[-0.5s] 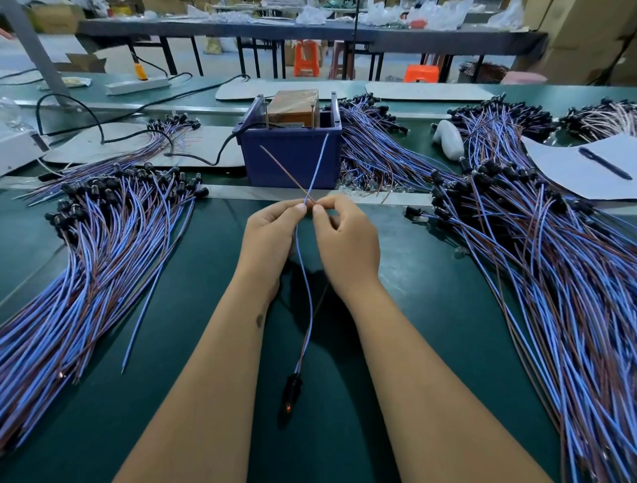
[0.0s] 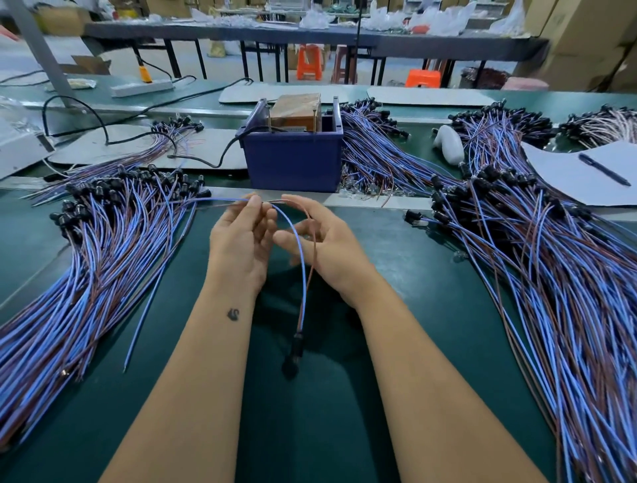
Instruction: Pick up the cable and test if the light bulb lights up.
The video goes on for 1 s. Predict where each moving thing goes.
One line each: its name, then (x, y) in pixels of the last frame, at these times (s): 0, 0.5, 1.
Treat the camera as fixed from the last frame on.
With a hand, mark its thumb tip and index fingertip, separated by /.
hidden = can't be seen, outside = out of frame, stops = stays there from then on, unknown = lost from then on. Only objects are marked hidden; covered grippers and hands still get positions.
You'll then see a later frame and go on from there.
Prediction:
blue and brown cable with small bulb in black socket: (296, 231) (345, 241) (503, 293)
left hand: (258, 199)/(258, 200) (337, 248)/(338, 249) (491, 306)/(519, 283)
right hand: (277, 232)/(279, 202) (397, 191)/(374, 186) (468, 180)/(449, 203)

